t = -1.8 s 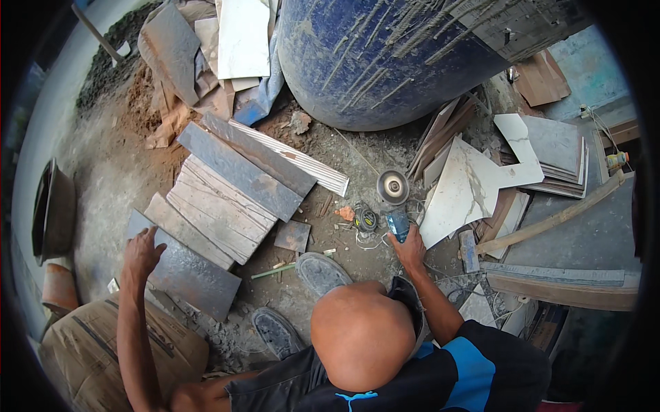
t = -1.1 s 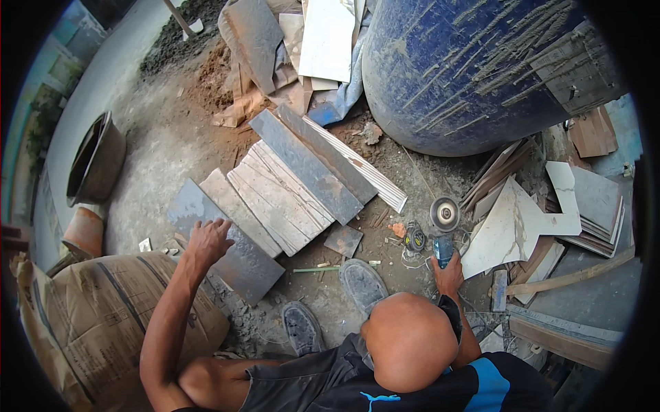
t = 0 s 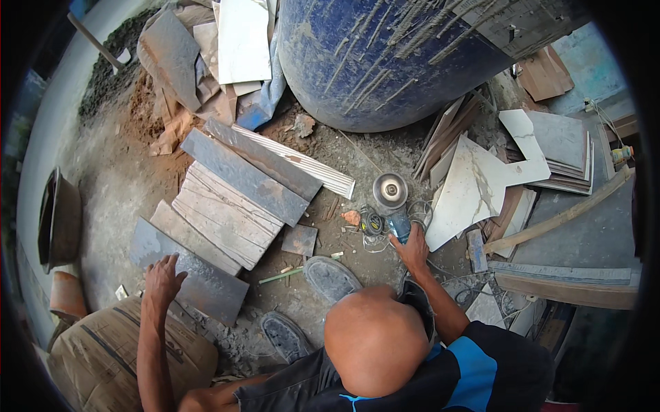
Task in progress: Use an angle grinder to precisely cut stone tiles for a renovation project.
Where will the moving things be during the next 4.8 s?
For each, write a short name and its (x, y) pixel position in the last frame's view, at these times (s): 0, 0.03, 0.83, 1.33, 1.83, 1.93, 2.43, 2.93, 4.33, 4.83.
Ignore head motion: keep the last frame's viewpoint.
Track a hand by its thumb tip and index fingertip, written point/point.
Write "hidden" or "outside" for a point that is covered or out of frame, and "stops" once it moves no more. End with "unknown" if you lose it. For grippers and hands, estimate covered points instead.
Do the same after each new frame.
wide dark gray stone tile: (190, 273) (190, 273) (190, 273) (188, 274) (205, 256) (217, 241) (231, 224) (214, 211) (220, 230) (203, 222)
narrow dark gray tile strip: (243, 176) (243, 176) (237, 179) (236, 183) (278, 175) (283, 177) (264, 200) (230, 233) (234, 215) (225, 226)
left hand: (184, 276)/(176, 254) (185, 276)/(176, 255) (194, 306)/(194, 312) (200, 315)/(217, 313) (216, 302)/(232, 312) (222, 290)/(237, 301) (240, 272)/(254, 276) (236, 259)/(217, 250) (305, 271)/(314, 268) (240, 306)/(244, 302)
right hand: (391, 237)/(412, 225) (392, 237)/(412, 226) (283, 202)/(300, 181) (277, 199)/(281, 200) (333, 211)/(334, 214) (335, 212)/(336, 216) (319, 229)/(324, 232) (299, 246)/(305, 245) (186, 175)/(189, 159) (222, 140)/(237, 134)

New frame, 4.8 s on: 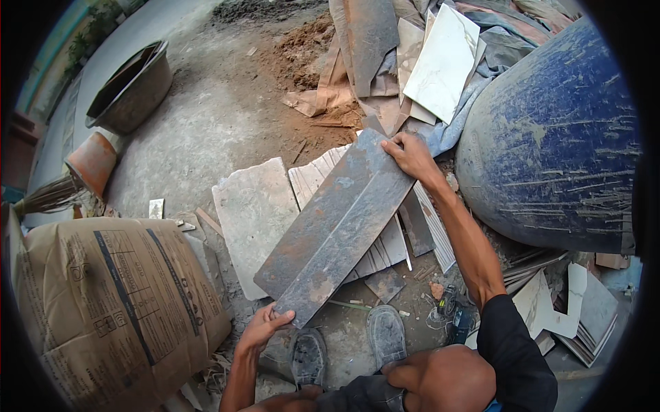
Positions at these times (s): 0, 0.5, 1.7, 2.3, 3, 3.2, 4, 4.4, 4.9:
wide dark gray stone tile: (323, 218) (354, 228) (378, 209) stops
narrow dark gray tile strip: (348, 239) (334, 246) (339, 216) (349, 216) (352, 216) (356, 215) stops
left hand: (292, 313)/(292, 307) (258, 196)/(256, 193) (310, 136)/(299, 130) (313, 136)/(304, 138) (317, 157)/(313, 133) (315, 161)/(318, 132) (317, 152)/(319, 140) stops
right hand: (380, 148)/(392, 151) (413, 275)/(409, 274) (389, 297)/(382, 299) (396, 297)/(388, 296) (380, 302)/(377, 281) (384, 300)/(381, 281) (388, 300)/(387, 283) (387, 300)/(387, 284) (363, 304)/(376, 273)

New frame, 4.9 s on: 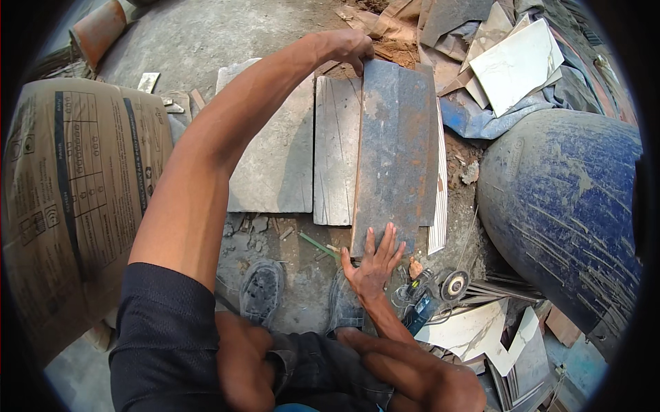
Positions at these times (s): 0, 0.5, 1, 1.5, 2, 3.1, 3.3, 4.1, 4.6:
blue angle grinder: (429, 303) (429, 303) (429, 303) (429, 303) (429, 303) (429, 303) (426, 303) (466, 319) (459, 258)
left hand: (358, 73)/(365, 64) (360, 73)/(364, 63) (358, 72)/(366, 63) (358, 74)/(364, 64) (357, 75)/(363, 64) (319, 116)/(341, 76) (323, 204)/(329, 174) (437, 347)/(436, 309) (449, 303)/(446, 283)
right hand: (341, 254)/(370, 228) (349, 251)/(374, 228) (347, 252)/(373, 228) (348, 251)/(371, 229) (347, 251)/(370, 229) (397, 348)/(394, 341) (418, 317)/(431, 315) (447, 318)/(457, 312) (481, 259)/(457, 241)

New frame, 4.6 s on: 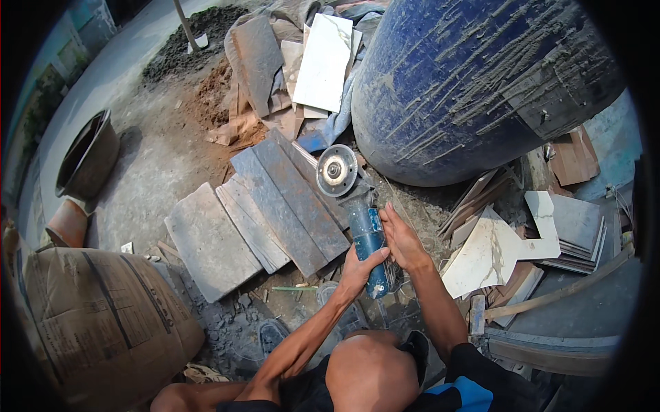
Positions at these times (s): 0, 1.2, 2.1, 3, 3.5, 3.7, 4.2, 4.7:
blue angle grinder: (361, 218) (399, 234) (383, 273) (379, 282) (377, 280) (373, 274) (355, 245) (332, 211)
left hand: (389, 252)/(384, 243) (335, 287)/(330, 257) (298, 261)/(277, 207) (294, 262)/(273, 208) (296, 262)/(273, 208) (296, 262)/(273, 209) (299, 263)/(276, 210) (302, 265)/(278, 212)
right hand: (390, 205)/(369, 212) (391, 240)/(391, 233) (377, 287)/(383, 265) (371, 293)/(377, 275) (369, 293)/(373, 274) (365, 287)/(372, 266) (345, 254)/(350, 240) (320, 218)/(329, 207)

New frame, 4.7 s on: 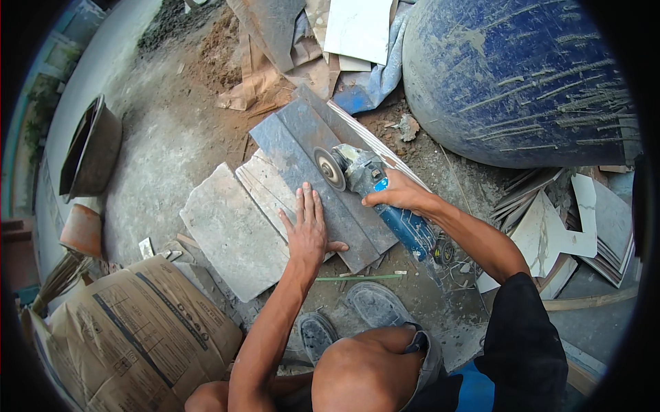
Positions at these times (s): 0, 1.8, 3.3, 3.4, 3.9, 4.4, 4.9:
blue angle grinder: (379, 191) (450, 217) (416, 199) (393, 192) (328, 190) (380, 166) (387, 182)
wide dark gray stone tile: (318, 149) (318, 149) (318, 149) (318, 149) (318, 149) (318, 149) (326, 182)
narrow dark gray tile strip: (313, 192) (314, 194) (249, 235) stops
left hand: (343, 253)/(312, 192) (317, 171)/(284, 173) (404, 269)/(407, 256) (403, 260)/(410, 247) (387, 251)/(344, 233) (359, 248)/(340, 240) (358, 253)/(357, 245)
right hand: (366, 201)/(374, 182) (448, 228)/(444, 213) (420, 194)/(396, 199) (401, 191)/(370, 192) (329, 247)/(353, 201) (375, 212)/(383, 180) (382, 227)/(389, 197)

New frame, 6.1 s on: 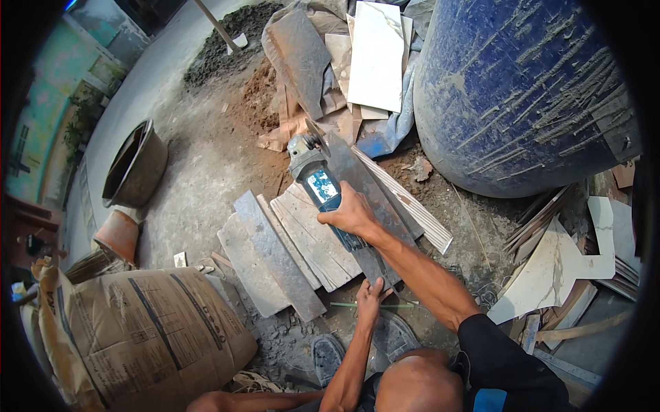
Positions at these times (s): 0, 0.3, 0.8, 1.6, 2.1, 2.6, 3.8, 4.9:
blue angle grinder: (321, 186) (310, 181) (312, 179) (310, 180) (316, 178) (303, 181) (312, 180) (309, 178)
wide dark gray stone tile: (361, 211) (368, 204) (365, 201) (365, 202) (356, 195) (348, 200) (360, 200) (363, 201)
left hand: (380, 279)/(381, 276) (369, 275)/(372, 285) (369, 274)/(366, 290) (369, 274)/(368, 291) (375, 271)/(371, 287) (365, 274)/(366, 289) stops
right hand: (322, 216)/(338, 194) (310, 209)/(329, 187) (312, 205)/(330, 184) (311, 208)/(330, 185) (316, 205)/(334, 182) (304, 207)/(322, 186) stops

